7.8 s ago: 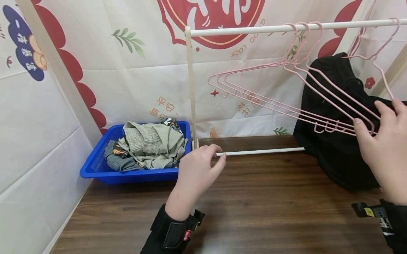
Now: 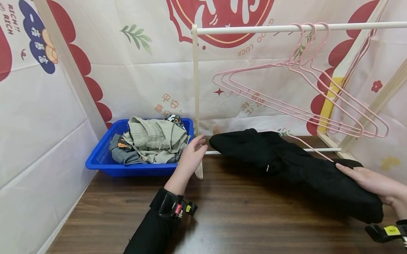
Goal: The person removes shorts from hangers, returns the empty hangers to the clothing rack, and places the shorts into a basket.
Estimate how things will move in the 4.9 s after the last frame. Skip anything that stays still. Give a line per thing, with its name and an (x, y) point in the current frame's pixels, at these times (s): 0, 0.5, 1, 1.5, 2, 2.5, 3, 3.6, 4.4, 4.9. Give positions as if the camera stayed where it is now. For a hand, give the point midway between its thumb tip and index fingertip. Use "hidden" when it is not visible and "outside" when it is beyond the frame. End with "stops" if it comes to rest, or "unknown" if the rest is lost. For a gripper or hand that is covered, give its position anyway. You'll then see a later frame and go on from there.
black shorts: (299, 169) (296, 173) (292, 179) (289, 176) (278, 169) (267, 163) (259, 163) (257, 165) (254, 169) (253, 172)
pink wire hanger: (287, 139) (281, 142) (272, 147) (274, 141) (270, 130) (267, 124) (267, 125) (269, 131) (271, 137) (268, 139)
left hand: (213, 138) (223, 146) (226, 153) (222, 149) (213, 139) (207, 133) (209, 134) (210, 136) (214, 140) (220, 142)

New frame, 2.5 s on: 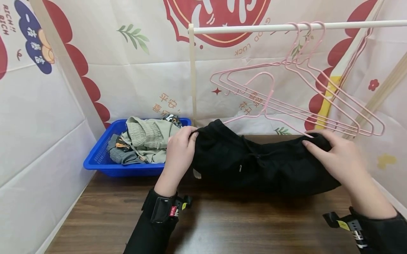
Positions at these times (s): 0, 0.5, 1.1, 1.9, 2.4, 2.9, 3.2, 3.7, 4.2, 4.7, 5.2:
black shorts: (264, 162) (256, 162) (254, 164) (251, 168) (251, 171) (250, 171) (250, 170) (254, 167) (252, 164) (256, 171) (254, 172)
pink wire hanger: (264, 123) (265, 124) (266, 130) (268, 136) (265, 138) (261, 141) (265, 139) (277, 136) (288, 132) (290, 133) (285, 133)
left hand: (205, 132) (206, 133) (208, 136) (212, 140) (217, 141) (223, 148) (220, 148) (216, 143) (207, 138) (206, 134) (210, 137)
right hand: (315, 136) (293, 133) (276, 129) (273, 132) (269, 132) (264, 133) (269, 130) (280, 125) (291, 123) (292, 122) (286, 124)

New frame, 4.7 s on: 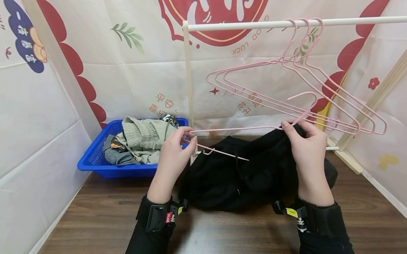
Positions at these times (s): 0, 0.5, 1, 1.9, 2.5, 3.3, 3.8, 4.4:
pink wire hanger: (287, 132) (282, 132) (274, 136) (260, 135) (251, 130) (242, 127) (236, 126) (232, 124)
left hand: (202, 134) (206, 137) (208, 141) (194, 134) (184, 131) (177, 129) (172, 129) (167, 128)
right hand: (290, 121) (284, 123) (278, 125) (272, 127) (275, 127) (279, 130) (283, 131) (288, 132)

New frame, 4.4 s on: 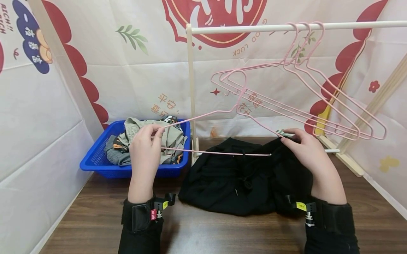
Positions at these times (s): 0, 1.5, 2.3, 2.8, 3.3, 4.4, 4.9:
pink wire hanger: (233, 125) (227, 119) (233, 118) (240, 116) (239, 117) (239, 119) (248, 122)
left hand: (170, 128) (161, 126) (165, 125) (166, 124) (163, 122) (173, 124) (173, 123)
right hand: (289, 133) (297, 133) (300, 124) (312, 122) (307, 129) (317, 126) (330, 130)

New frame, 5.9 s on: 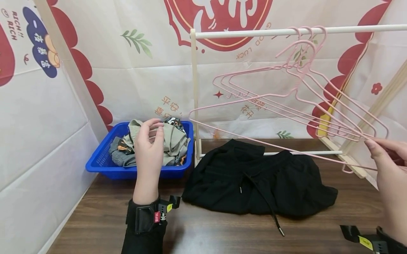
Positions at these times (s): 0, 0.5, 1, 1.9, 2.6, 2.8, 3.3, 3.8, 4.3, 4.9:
pink wire hanger: (289, 116) (306, 108) (301, 101) (290, 94) (283, 90) (280, 90) (274, 91) stops
left hand: (168, 122) (175, 123) (178, 124) (183, 125) (184, 125) (184, 126) (186, 126) (186, 126) (186, 126) (192, 127)
right hand: (377, 137) (396, 136) (385, 131) (356, 120) (344, 111) (340, 111) (333, 112) (331, 113) (337, 119) (350, 128)

